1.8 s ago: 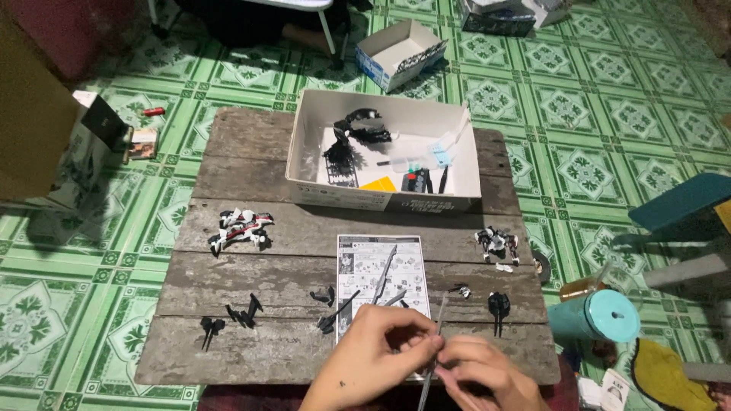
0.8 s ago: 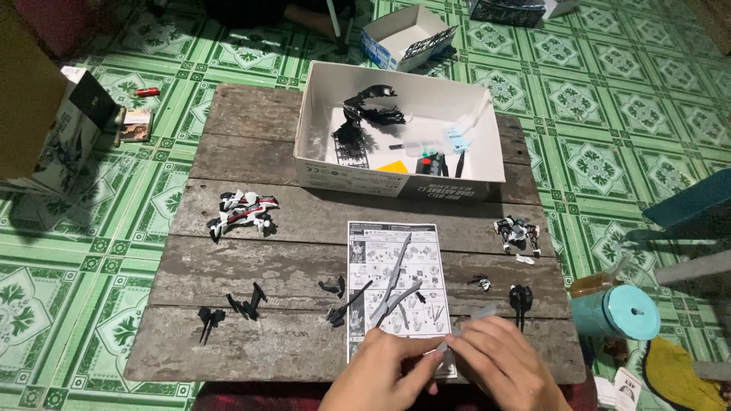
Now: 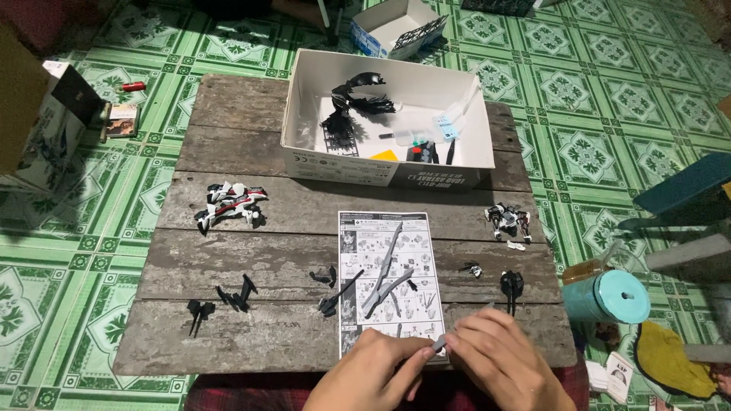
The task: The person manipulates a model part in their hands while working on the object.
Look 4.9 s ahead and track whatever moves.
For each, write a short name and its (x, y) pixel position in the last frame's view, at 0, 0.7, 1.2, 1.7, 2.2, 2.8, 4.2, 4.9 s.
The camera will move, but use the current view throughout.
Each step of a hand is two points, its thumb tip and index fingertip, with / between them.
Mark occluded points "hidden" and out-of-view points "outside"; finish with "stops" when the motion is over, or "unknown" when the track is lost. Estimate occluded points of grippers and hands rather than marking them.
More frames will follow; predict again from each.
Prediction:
gray hinged model blade part: (440, 342) (436, 343) (434, 344) (437, 342) (426, 328) (411, 337) (415, 355) (419, 364)
left hand: (432, 352)/(414, 385) (429, 359)/(430, 359) (429, 358)/(433, 356) (432, 358)/(441, 346) (440, 330)/(448, 316) (440, 339)/(432, 315) (441, 348)/(443, 326) (444, 346)/(443, 335)
right hand: (461, 363)/(447, 338) (461, 366)/(439, 334) (459, 366)/(437, 334) (447, 356)/(441, 329) (436, 330)/(453, 311) (428, 348)/(453, 313) (423, 353)/(435, 321) (427, 362)/(431, 334)

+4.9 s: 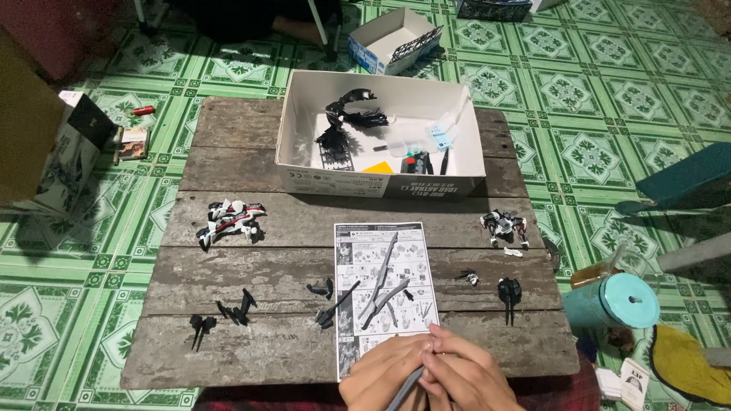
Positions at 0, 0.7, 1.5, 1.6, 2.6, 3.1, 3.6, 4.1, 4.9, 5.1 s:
gray hinged model blade part: (412, 379) (410, 382) (421, 380) (422, 381) (483, 374) (476, 369) (465, 373) (455, 378) (448, 384) (446, 386)
left hand: (433, 362)/(434, 350) (432, 365)/(434, 341) (430, 384)/(444, 345) (434, 394)/(447, 350) (468, 381)/(467, 363) (450, 377)/(456, 365) (446, 376)/(454, 366) (428, 382)/(455, 361) (433, 372)/(445, 370) (433, 371)/(444, 373)
right hand: (423, 377)/(425, 349) (426, 392)/(425, 361) (417, 392)/(436, 374) (419, 397)/(432, 389) (490, 369)/(492, 352) (487, 364)/(491, 335) (472, 381)/(485, 369) (470, 390)/(463, 368) outside/(439, 364) (456, 409)/(440, 368)

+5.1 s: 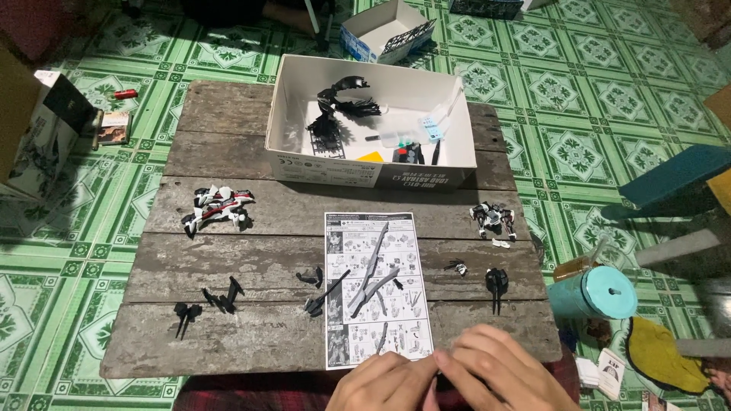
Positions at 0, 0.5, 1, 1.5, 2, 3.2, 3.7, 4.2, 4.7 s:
gray hinged model blade part: (439, 374) hidden hidden hidden hidden (407, 363) (414, 371) (409, 382) (435, 385)
left hand: (426, 360)/(437, 362) (428, 362)/(420, 377) (424, 361)/(410, 376) (421, 351)/(410, 363) (414, 350)/(398, 361) (406, 375)/(411, 356) (410, 382)/(409, 369) (408, 387)/(408, 378) (428, 402)/(440, 391)
right hand: (449, 397)/(434, 357) (431, 380)/(416, 338) (414, 378)/(402, 327) (415, 384)/(402, 331) (402, 354)/(390, 320) (437, 371)/(419, 338) (444, 372)/(428, 355) (447, 377)/(438, 373) (465, 377)/(455, 371)

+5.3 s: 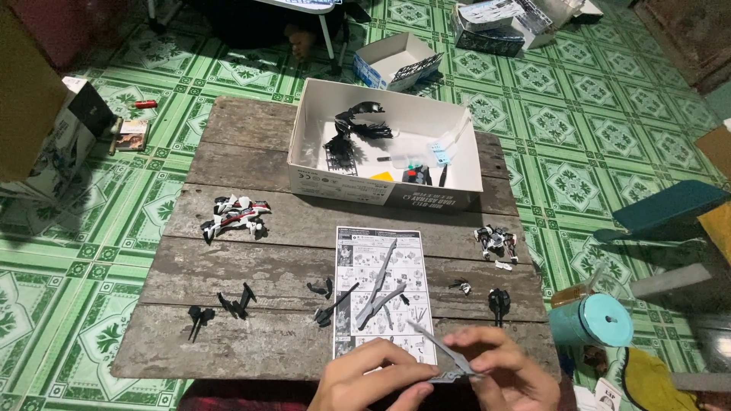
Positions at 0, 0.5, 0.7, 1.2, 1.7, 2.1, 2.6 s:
gray hinged model blade part: (455, 363) (453, 350) (454, 349) (427, 350) (429, 351) (430, 355) (436, 356)
left hand: (432, 381)/(438, 370) (429, 362)/(425, 329) (426, 360)/(421, 312) (424, 360)/(416, 297) (430, 361)/(431, 309) (431, 366)/(440, 311) (438, 355)/(447, 302)
right hand: (477, 370)/(471, 366) (465, 359)/(467, 341) (463, 353)/(464, 333) (462, 362)/(448, 341) (457, 365)/(442, 343) (453, 373)/(439, 344) (447, 366)/(451, 339)

